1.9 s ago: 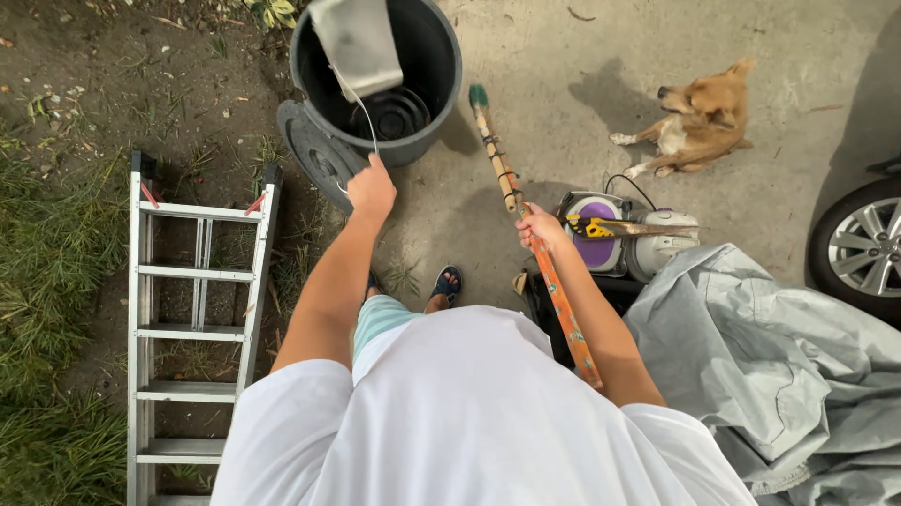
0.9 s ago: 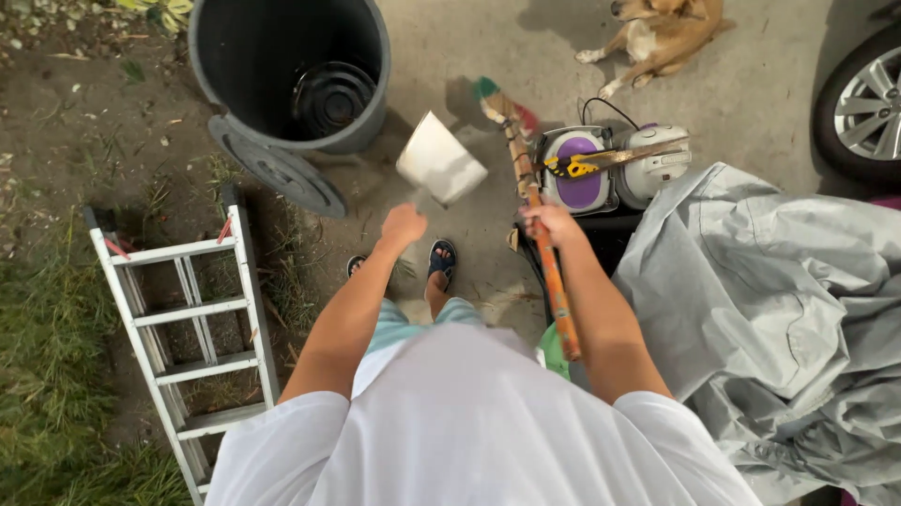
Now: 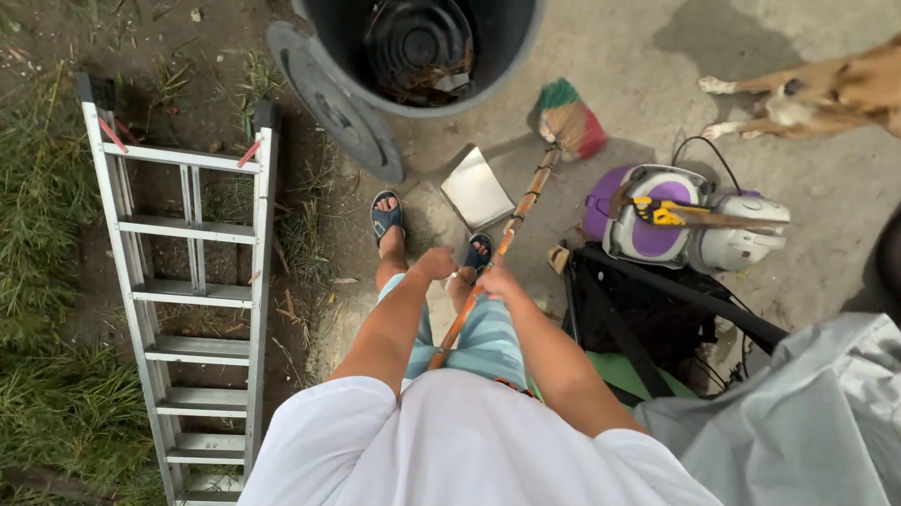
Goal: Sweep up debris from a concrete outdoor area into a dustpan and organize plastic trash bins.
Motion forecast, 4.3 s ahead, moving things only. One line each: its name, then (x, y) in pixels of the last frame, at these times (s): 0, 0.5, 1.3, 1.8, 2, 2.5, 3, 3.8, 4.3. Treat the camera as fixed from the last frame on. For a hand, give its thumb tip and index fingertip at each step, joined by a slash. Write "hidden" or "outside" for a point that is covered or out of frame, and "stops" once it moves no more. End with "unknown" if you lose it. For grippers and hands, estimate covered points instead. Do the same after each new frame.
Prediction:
broom with red and green bristles: (510, 232) (528, 219) (528, 219) (528, 219) (528, 219) (528, 219) (528, 219) (552, 226) (687, 96)
metal dustpan with long handle: (477, 190) (494, 189) (494, 189) (494, 189) (494, 189) (494, 189) (494, 189) (467, 210) (529, 136)
dark gray plastic trash bin: (418, 39) (418, 39) (418, 39) (418, 39) (418, 39) (457, 8) (386, 60) (346, 71) (346, 71)
round gray bin lid: (335, 104) (330, 105) (344, 26) outside outside outside (382, 47) (338, 66) (338, 66)
left hand: (452, 263)/(448, 252) (380, 205)/(375, 199) (366, 155)/(373, 152) (424, 96)/(403, 106) (430, 82)/(419, 88) (411, 111)/(410, 110) (379, 166)/(378, 162) (500, 256)/(492, 253) (554, 196)/(549, 207)
right hand: (480, 274)/(495, 252) (380, 158)/(399, 131) (424, 91)/(429, 85) (524, 99)/(536, 98) (523, 95)/(530, 94) (503, 114)/(511, 108) (465, 145)/(476, 130) (524, 252)/(532, 250) (680, 165)/(692, 160)

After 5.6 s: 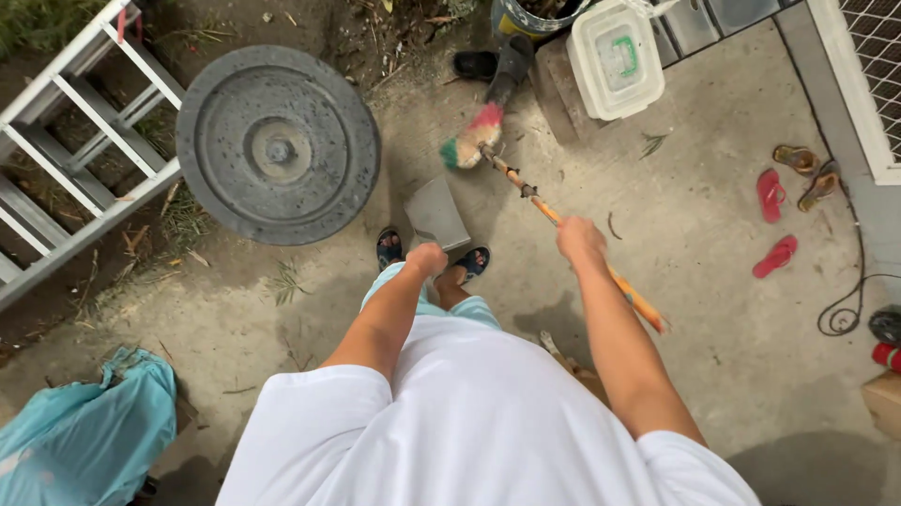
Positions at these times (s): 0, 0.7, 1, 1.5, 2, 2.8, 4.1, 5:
broom with red and green bristles: (542, 208) (536, 221) (515, 181) (543, 206) (581, 254) (609, 227) (751, 283) (900, 234)
metal dustpan with long handle: (436, 215) (452, 209) (443, 203) (446, 199) (460, 206) (475, 205) (598, 217) (676, 167)
dry twigs and leaf debris: hidden hidden hidden hidden (546, 120) (566, 203) (566, 203) (736, 188)
left hand: (445, 255)/(439, 258) (444, 255)/(441, 254) (433, 248)/(433, 247) (433, 245)/(433, 248) (441, 246)/(439, 249) (451, 240)/(447, 240) (574, 239)/(560, 233) (642, 182)/(627, 175)
right hand: (555, 225)/(561, 227) (542, 250)/(543, 252) (519, 213)/(517, 214) (538, 252)/(537, 248) (567, 283)/(565, 283) (593, 255)/(592, 254) (705, 296)/(698, 292) (791, 274)/(782, 274)

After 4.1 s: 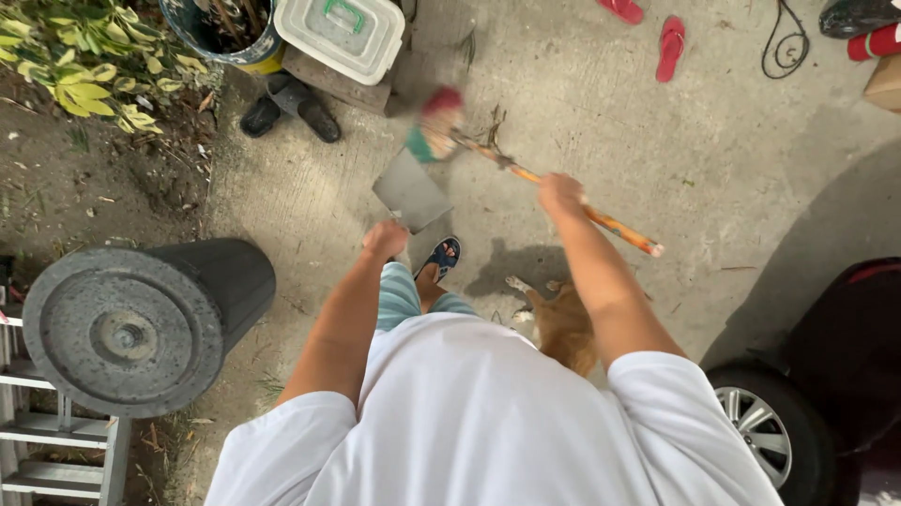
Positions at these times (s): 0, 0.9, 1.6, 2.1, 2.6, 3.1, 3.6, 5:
broom with red and green bristles: (532, 177) (594, 99) (609, 132) (665, 151) outside outside outside outside
metal dustpan with long handle: (411, 191) (444, 95) (442, 57) (481, 53) (499, 59) (473, 15) outside outside
dry twigs and leaf debris: (494, 134) (495, 127) (560, 111) stops
left hand: (406, 226)/(398, 225) (425, 130)/(415, 131) (422, 87)/(417, 91) (454, 83)/(449, 83) (472, 96)/(462, 90) (462, 66)/(453, 68) (473, 20)/(468, 26) outside
right hand: (551, 190)/(548, 188) (600, 119)/(598, 120) (623, 144)/(615, 140) (668, 162)/(664, 164) (586, 17)/(578, 16) outside outside outside

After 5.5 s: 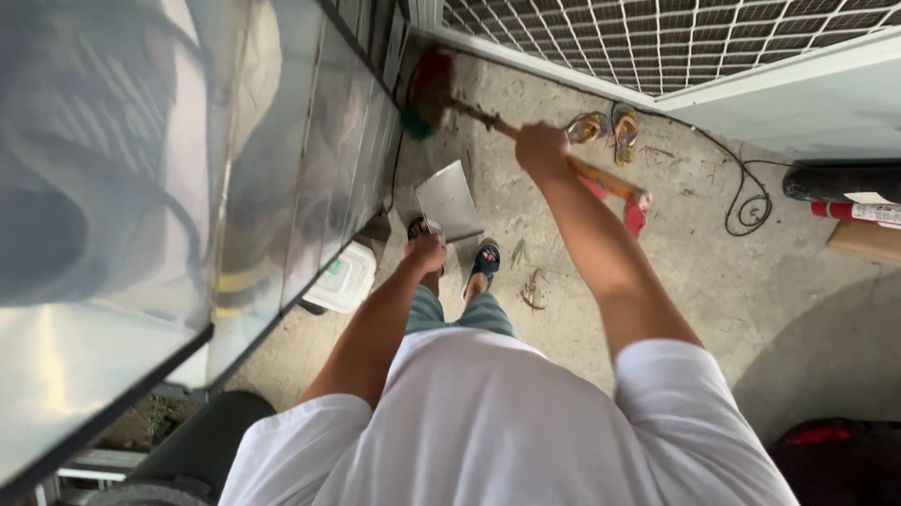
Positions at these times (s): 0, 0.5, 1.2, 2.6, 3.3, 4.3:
broom with red and green bristles: (514, 134) (540, 151) (517, 162) (547, 185) (575, 230) (544, 286)
metal dustpan with long handle: (449, 202) (455, 188) (458, 200) (466, 201) (481, 138) (579, 116)
left hand: (444, 245)/(437, 242) (441, 238)/(435, 233) (442, 238)/(437, 234) (438, 234)/(431, 232) (447, 156)/(436, 149) (558, 97)/(545, 82)
right hand: (530, 146)/(532, 147) (548, 165)/(528, 141) (529, 183)/(524, 170) (561, 216)/(558, 210) (580, 256)/(577, 248) (535, 307)/(536, 293)

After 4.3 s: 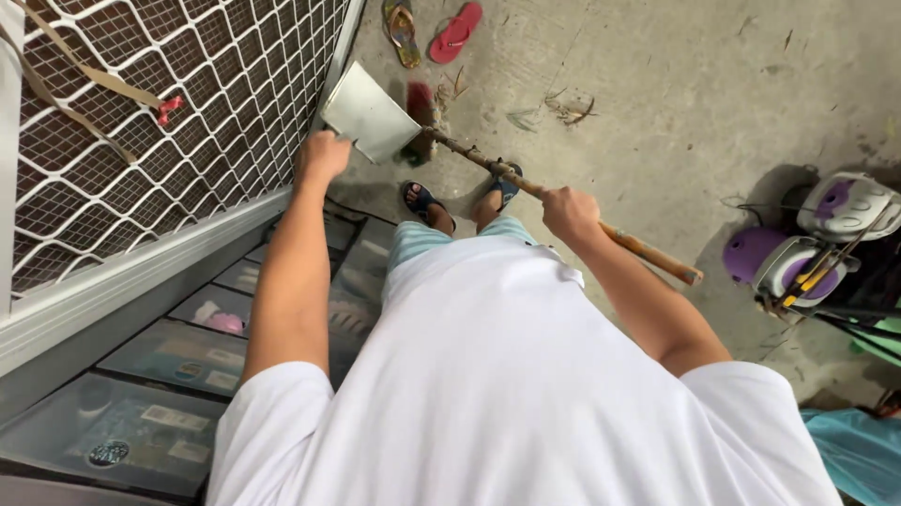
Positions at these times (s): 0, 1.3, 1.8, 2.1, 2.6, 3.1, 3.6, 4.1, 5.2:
broom with red and green bristles: (532, 188) (572, 163) (598, 133) (667, 114) (653, 11) outside outside outside outside
metal dustpan with long handle: (369, 112) (411, 85) (401, 130) (406, 108) (405, 33) outside outside outside outside
left hand: (347, 140)/(334, 145) (379, 118)/(365, 119) (386, 157)/(375, 157) (381, 151)/(369, 152) (374, 69)/(357, 68) outside outside outside outside/(390, 4)
right hand: (549, 207)/(538, 197) (586, 170)/(576, 168) (624, 142)/(605, 134) (686, 125)/(669, 118) (680, 41)/(668, 25) (690, 9)/outside outside outside outside

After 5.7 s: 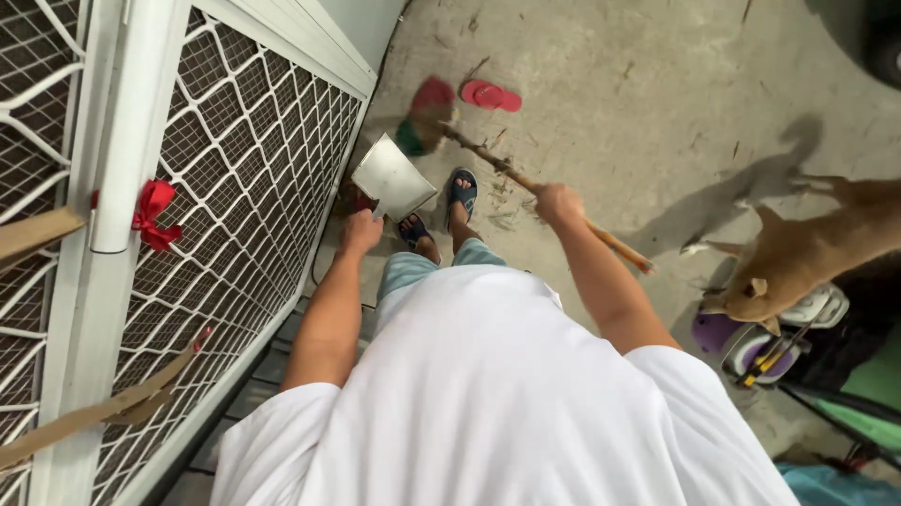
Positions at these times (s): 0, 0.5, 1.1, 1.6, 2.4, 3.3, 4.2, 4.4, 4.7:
broom with red and green bristles: (521, 180) (536, 229) (548, 110) (573, 60) (542, 94) (529, 139) (537, 261) (563, 280) (489, 252)
metal dustpan with long handle: (393, 177) (399, 180) (409, 154) (413, 123) (406, 128) (418, 123) (462, 115) (457, 131) (448, 142)
left hand: (381, 219)/(371, 221) (381, 219)/(371, 218) (391, 195)/(381, 197) (403, 174)/(394, 177) (391, 170)/(381, 172) (383, 167)/(374, 169) (415, 158)/(407, 160) (413, 170)/(406, 173) (402, 183)/(394, 185)
right hand: (552, 202)/(539, 192) (556, 254)/(550, 245) (563, 136)/(563, 132) (584, 76)/(580, 74) (558, 126)/(556, 123) (541, 175)/(537, 175) (548, 282)/(541, 269) (573, 305)/(565, 291) (514, 274)/(502, 259)

